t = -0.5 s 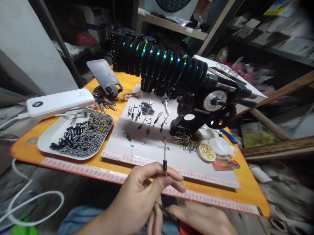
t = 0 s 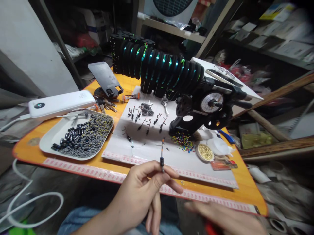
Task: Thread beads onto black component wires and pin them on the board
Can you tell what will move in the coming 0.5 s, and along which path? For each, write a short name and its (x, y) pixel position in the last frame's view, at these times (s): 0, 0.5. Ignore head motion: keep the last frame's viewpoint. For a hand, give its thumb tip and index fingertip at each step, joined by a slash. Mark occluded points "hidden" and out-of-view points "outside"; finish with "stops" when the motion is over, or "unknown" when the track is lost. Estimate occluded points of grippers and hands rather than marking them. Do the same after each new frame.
left hand: (170, 170)/(176, 180) (171, 180)/(173, 190)

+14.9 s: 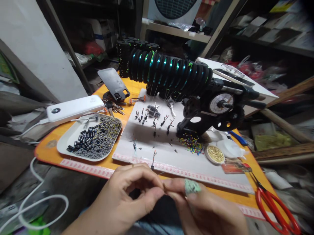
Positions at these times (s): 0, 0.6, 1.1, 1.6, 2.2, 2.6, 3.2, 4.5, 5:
black component with thin wire: (153, 166) (151, 165) (146, 163) (153, 164) (147, 162) (146, 163) (144, 161) (152, 156) (162, 146)
left hand: (160, 188)/(163, 195) (158, 184)/(157, 189) (154, 186)/(161, 190) (158, 174)/(150, 182) (152, 180)/(151, 184) (149, 188)/(160, 185) (156, 187)/(158, 193) (159, 176)/(165, 180) (155, 163)/(159, 169)
right hand: (176, 193)/(175, 192) (165, 189)/(159, 195) (164, 187)/(164, 193) (161, 180)/(155, 180) (160, 183)/(156, 183) (165, 187)/(162, 189) (164, 188)/(159, 195) (171, 184)/(167, 185) (175, 171)/(172, 172)

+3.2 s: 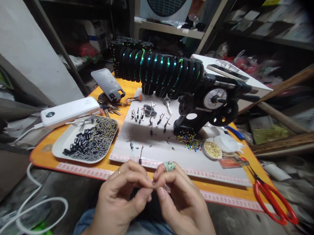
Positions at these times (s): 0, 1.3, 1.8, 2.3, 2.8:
black component with thin wire: (140, 161) (148, 155) (159, 144) (154, 147) (158, 149)
left hand: (152, 185)/(154, 191) (156, 174)/(161, 178) (153, 162)/(156, 167) (152, 161)/(155, 165) (149, 159)/(154, 165)
right hand: (160, 186)/(155, 193) (168, 182)/(164, 183) (172, 169)/(170, 170) (172, 167)/(168, 168) (177, 170)/(174, 168)

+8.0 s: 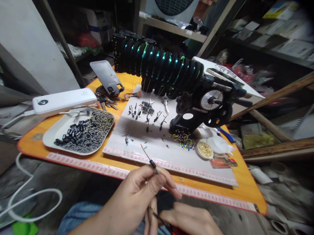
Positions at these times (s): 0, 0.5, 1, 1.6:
red-handled scissors: hidden hidden (258, 193) (288, 212)
black component with thin wire: (153, 164) (150, 163) (156, 175) (167, 156)
left hand: (170, 171)/(175, 190) (163, 169)/(169, 191) (167, 187)/(168, 209) (149, 190)/(157, 206)

